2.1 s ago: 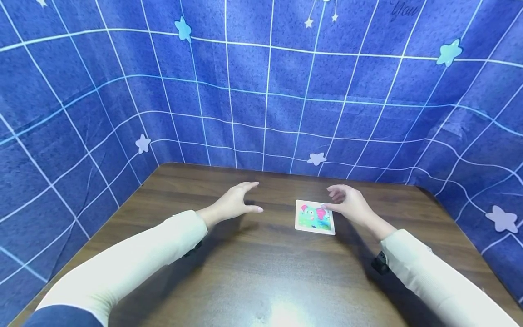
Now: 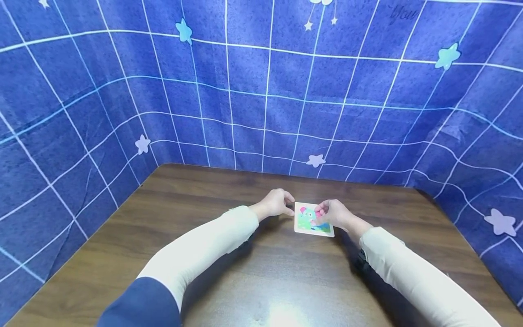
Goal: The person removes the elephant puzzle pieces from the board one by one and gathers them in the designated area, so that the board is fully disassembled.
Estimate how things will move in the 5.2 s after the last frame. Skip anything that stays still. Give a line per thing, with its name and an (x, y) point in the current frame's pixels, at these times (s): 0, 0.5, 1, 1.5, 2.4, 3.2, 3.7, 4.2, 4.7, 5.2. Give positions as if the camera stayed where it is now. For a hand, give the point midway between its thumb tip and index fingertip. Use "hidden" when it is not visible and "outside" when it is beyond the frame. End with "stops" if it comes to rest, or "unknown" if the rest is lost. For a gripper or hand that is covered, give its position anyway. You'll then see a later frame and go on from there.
pink and white corner puzzle piece: (303, 210) (303, 210) (303, 210) (303, 210) (304, 210) (304, 209) (304, 207) (303, 204) (299, 200) (292, 196)
left hand: (289, 208) (293, 209) (294, 209) (293, 210) (294, 208) (294, 208) (294, 205) (294, 202) (291, 198) (283, 193)

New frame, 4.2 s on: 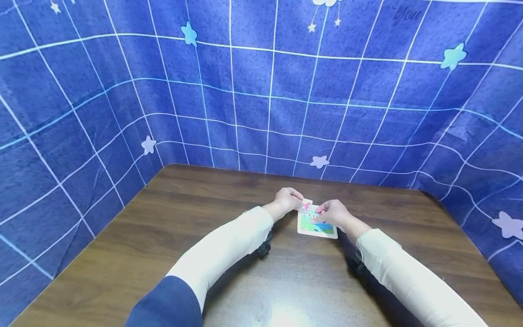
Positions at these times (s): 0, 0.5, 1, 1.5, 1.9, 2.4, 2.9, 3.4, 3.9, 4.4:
pink and white corner puzzle piece: (306, 205) (302, 202) (295, 197) (290, 195) (282, 195) (272, 193) (261, 190) (250, 191) (237, 191) (231, 194)
left hand: (298, 203) (294, 199) (286, 194) (281, 193) (273, 192) (263, 190) (253, 187) (240, 189) (230, 190) (223, 193)

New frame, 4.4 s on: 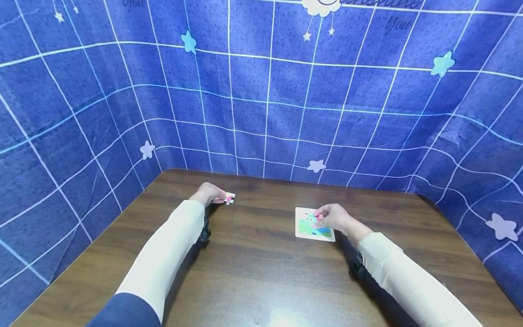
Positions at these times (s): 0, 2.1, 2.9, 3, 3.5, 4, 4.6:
left hand: (221, 198) (220, 194) (236, 190) (238, 190) (249, 191) (263, 198) (276, 207)

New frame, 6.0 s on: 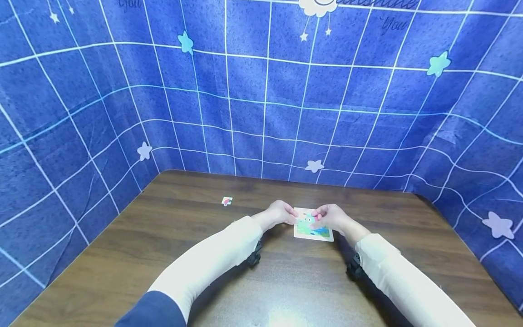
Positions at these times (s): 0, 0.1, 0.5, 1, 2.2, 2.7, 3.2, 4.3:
light green edge puzzle piece: (302, 223) (302, 223) (303, 222) (303, 219) (298, 212) (292, 211) (287, 210) (279, 210)
left hand: (291, 220) (291, 220) (291, 221) (292, 218) (288, 208) (284, 207) (277, 206) (269, 207)

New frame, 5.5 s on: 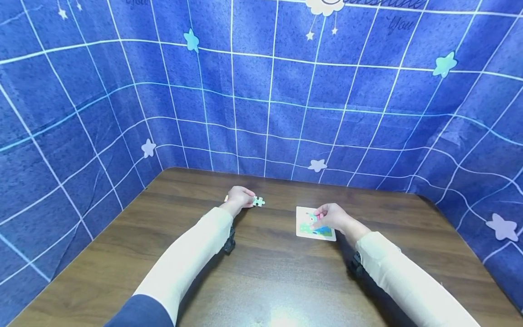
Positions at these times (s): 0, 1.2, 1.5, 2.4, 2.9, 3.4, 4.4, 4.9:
left hand: (249, 199) (243, 199) (242, 200) (243, 197) (248, 194) (261, 196) (276, 203) (286, 211)

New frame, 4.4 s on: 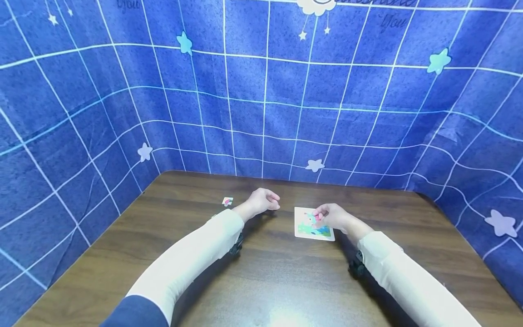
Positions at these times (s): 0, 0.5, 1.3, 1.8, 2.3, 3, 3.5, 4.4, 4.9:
green corner puzzle piece: (303, 230) (303, 230) (303, 230) (303, 230) (303, 230) (303, 228) (303, 226) (303, 223) (297, 219)
left hand: (274, 204) (284, 212) (294, 223) (295, 227) (295, 227) (297, 227) (296, 225) (297, 221) (289, 215)

